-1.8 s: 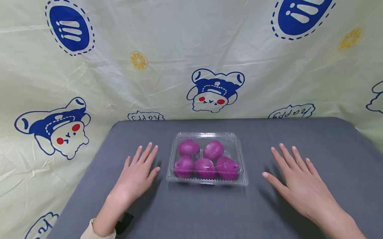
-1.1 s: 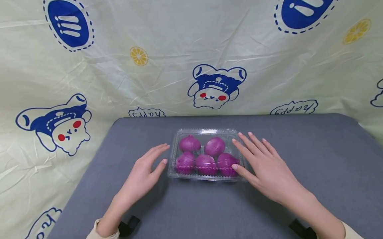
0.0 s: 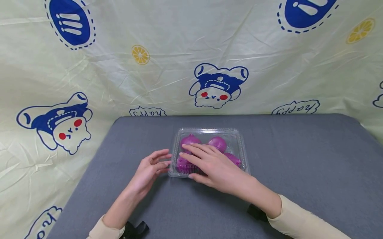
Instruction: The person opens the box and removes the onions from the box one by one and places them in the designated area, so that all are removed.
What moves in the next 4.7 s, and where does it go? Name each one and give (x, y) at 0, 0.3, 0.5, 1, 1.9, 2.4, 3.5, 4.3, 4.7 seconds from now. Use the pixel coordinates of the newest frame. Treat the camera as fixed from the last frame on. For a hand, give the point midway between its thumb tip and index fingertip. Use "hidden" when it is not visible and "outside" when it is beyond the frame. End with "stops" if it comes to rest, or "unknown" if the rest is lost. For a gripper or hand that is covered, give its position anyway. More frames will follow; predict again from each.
left hand: (176, 156) (178, 159) (178, 159) (178, 160) (180, 161) (180, 162) (180, 160) (185, 164) (186, 160)
right hand: (191, 166) (184, 168) (182, 169) (179, 169) (181, 173) (180, 172) (178, 169) (178, 169) (191, 166)

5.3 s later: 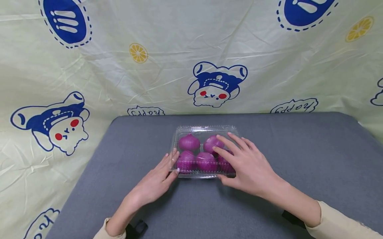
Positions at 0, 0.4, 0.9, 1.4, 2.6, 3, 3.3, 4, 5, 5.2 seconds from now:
right hand: (221, 162) (229, 161) (230, 159) (236, 157) (251, 119) (249, 101) (245, 94) (239, 104) (242, 113) (242, 118)

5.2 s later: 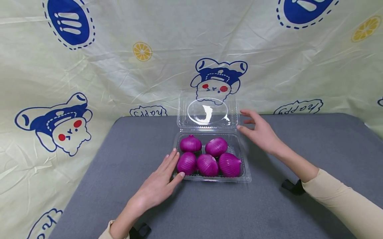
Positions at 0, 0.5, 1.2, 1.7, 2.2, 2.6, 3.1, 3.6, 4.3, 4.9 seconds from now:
purple onion: (230, 165) (230, 165) (230, 165) (229, 164) (228, 164) (229, 163) (231, 160) (236, 156) (256, 152) (273, 151)
right hand: (245, 119) (241, 140) (234, 164) (231, 163) (229, 163) (231, 161) (234, 158) (240, 152) (258, 151) (273, 151)

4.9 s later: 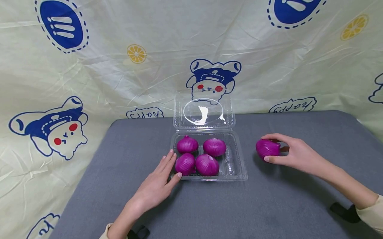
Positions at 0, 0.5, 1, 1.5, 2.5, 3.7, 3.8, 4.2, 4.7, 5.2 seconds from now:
purple onion: (267, 149) (275, 147) stops
right hand: (268, 149) (275, 146) (270, 142) (272, 141) (246, 144) (219, 143) (218, 143) (214, 147) (214, 148) (216, 144)

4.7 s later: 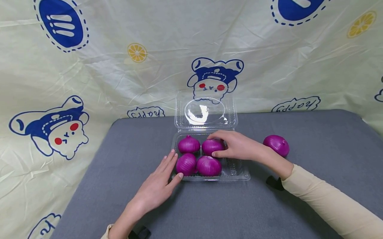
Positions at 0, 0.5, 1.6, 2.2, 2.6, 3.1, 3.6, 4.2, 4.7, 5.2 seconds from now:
purple onion: (213, 147) (213, 145) (220, 143) (229, 149) (242, 153) (256, 151) (269, 149) (287, 147) (305, 144) (310, 144)
right hand: (216, 148) (218, 144) (226, 141) (234, 147) (244, 151) (258, 152) (272, 151) (289, 149) (304, 143) (308, 145)

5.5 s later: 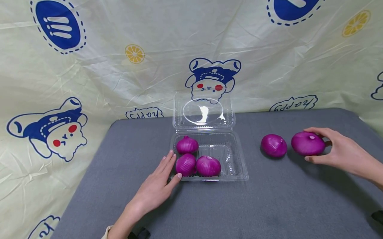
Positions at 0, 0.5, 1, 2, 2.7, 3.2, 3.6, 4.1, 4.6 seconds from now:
purple onion: (308, 144) (304, 146) (299, 144) (302, 145) stops
right hand: (308, 145) (304, 146) (302, 146) (301, 142) (271, 149) (250, 155) (234, 159) (219, 163) (212, 160)

